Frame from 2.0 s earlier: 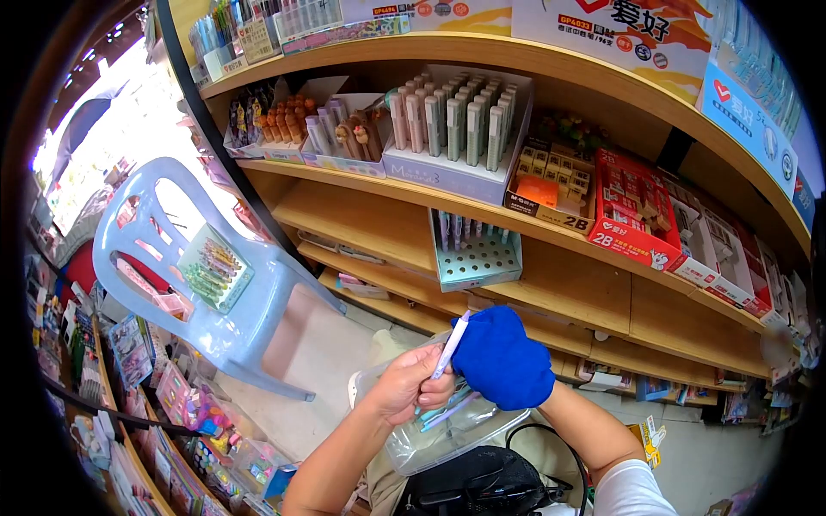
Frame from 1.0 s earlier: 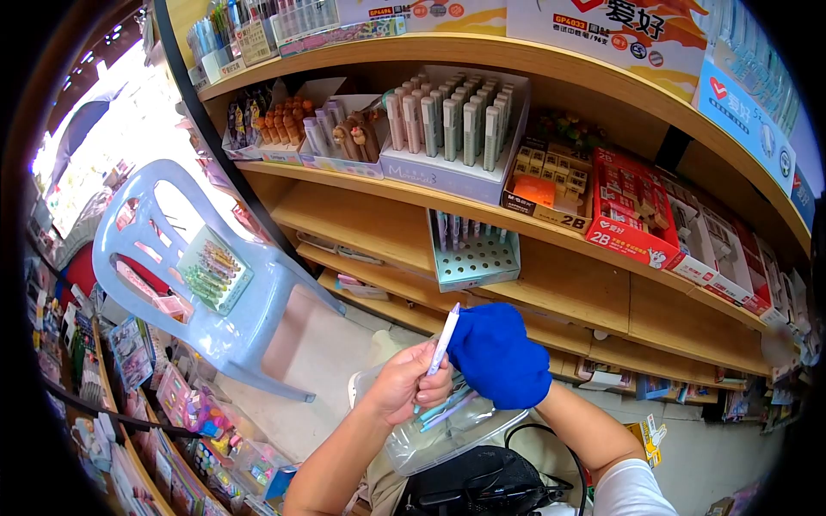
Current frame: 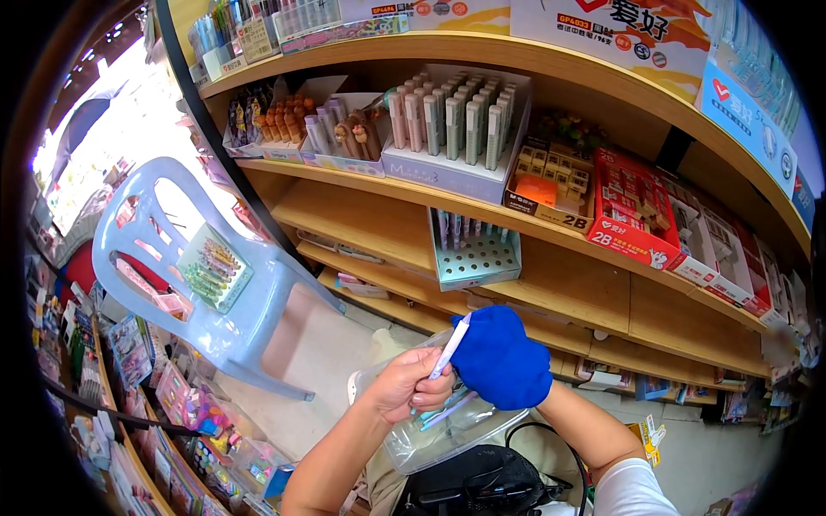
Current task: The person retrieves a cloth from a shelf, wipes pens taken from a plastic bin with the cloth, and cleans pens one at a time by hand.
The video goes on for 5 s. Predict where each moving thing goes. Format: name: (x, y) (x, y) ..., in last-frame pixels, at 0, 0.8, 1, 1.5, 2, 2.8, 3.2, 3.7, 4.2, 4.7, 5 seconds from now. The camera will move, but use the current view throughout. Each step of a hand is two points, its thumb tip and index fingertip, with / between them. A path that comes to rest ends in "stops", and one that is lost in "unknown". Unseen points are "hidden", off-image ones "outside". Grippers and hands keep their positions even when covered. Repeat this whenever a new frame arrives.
left hand: (438, 350)/(442, 372) (435, 346)/(447, 361) (447, 349)/(457, 364) (445, 353)/(448, 375) (443, 350)/(452, 371) stops
right hand: (462, 361)/(463, 351) (460, 346)/(464, 341) (459, 355)/(468, 350) (468, 355)/(473, 346) (464, 359)/(469, 350) (459, 358)/(464, 352) (465, 358)/(464, 350) (463, 360)/(467, 353) (463, 357)/(465, 349) (461, 354)/(469, 347) (462, 354)/(460, 333)

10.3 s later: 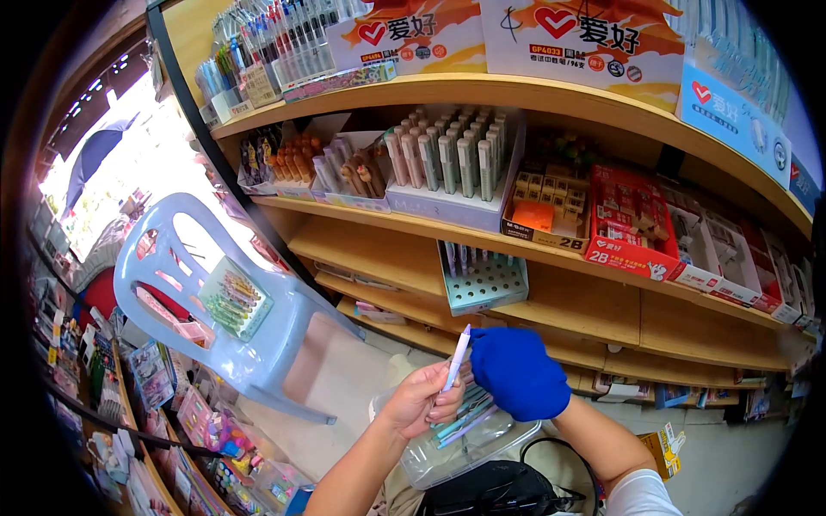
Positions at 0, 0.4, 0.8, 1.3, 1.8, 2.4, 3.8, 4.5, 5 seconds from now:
blue cloth: (519, 374) (610, 357) (577, 373) (521, 383) (513, 382) (521, 385) stops
right hand: (485, 372)/(483, 363) (573, 362)/(586, 341) (535, 361)/(541, 360) (475, 370)/(464, 363) (459, 357)/(455, 360) (466, 369)/(456, 365) stops

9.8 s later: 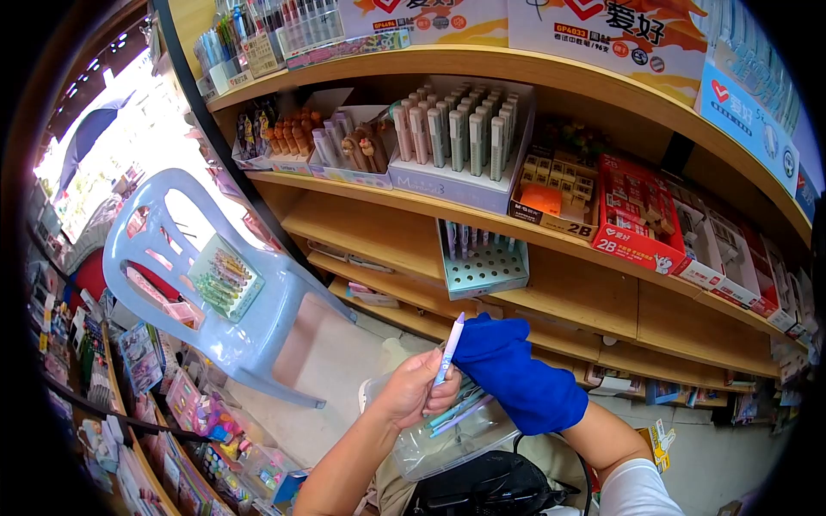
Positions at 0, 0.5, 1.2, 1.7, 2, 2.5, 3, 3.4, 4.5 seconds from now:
lavender and white pen: (448, 353) (446, 354) (448, 363) (449, 355) (443, 357) (431, 344) (444, 351) (447, 356) (439, 350)
left hand: (440, 349)/(448, 377) (435, 347)/(448, 372) (446, 356)/(448, 381) (440, 350)/(445, 378) (433, 347)/(444, 378) (420, 338)/(437, 361) (438, 353)/(449, 363) (445, 360)/(452, 367) (430, 351)/(443, 368)

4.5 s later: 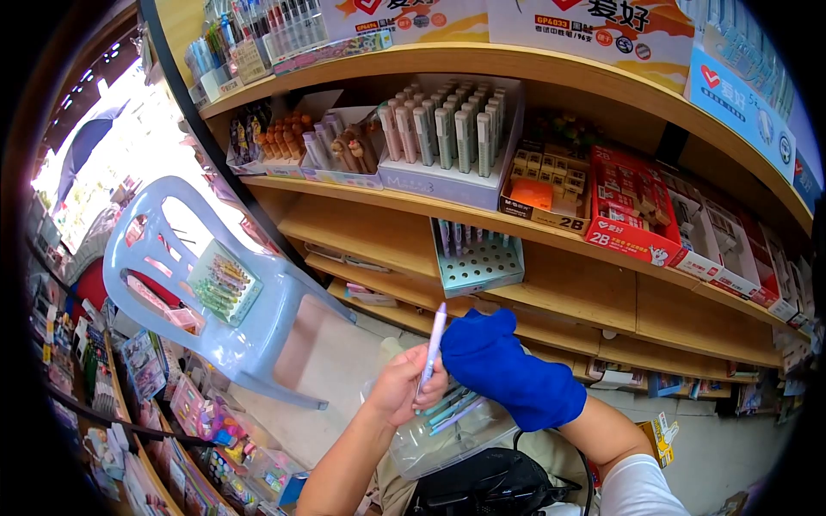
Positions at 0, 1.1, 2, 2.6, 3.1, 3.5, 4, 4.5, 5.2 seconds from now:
left hand: (423, 350)/(436, 366) (416, 340)/(443, 358) (438, 352)/(450, 366) (457, 364)/(458, 357) (448, 357)/(451, 352) (447, 358)/(450, 347) (438, 354)/(447, 347) (446, 361)/(438, 350) (442, 360)/(446, 359)
right hand: (449, 359)/(449, 356) (469, 350)/(471, 352) (465, 347)/(468, 346) (466, 339)/(467, 347) (463, 346)/(464, 346) (456, 342)/(455, 342) (464, 347)/(464, 345) (452, 357)/(453, 359) (449, 354)/(454, 360)

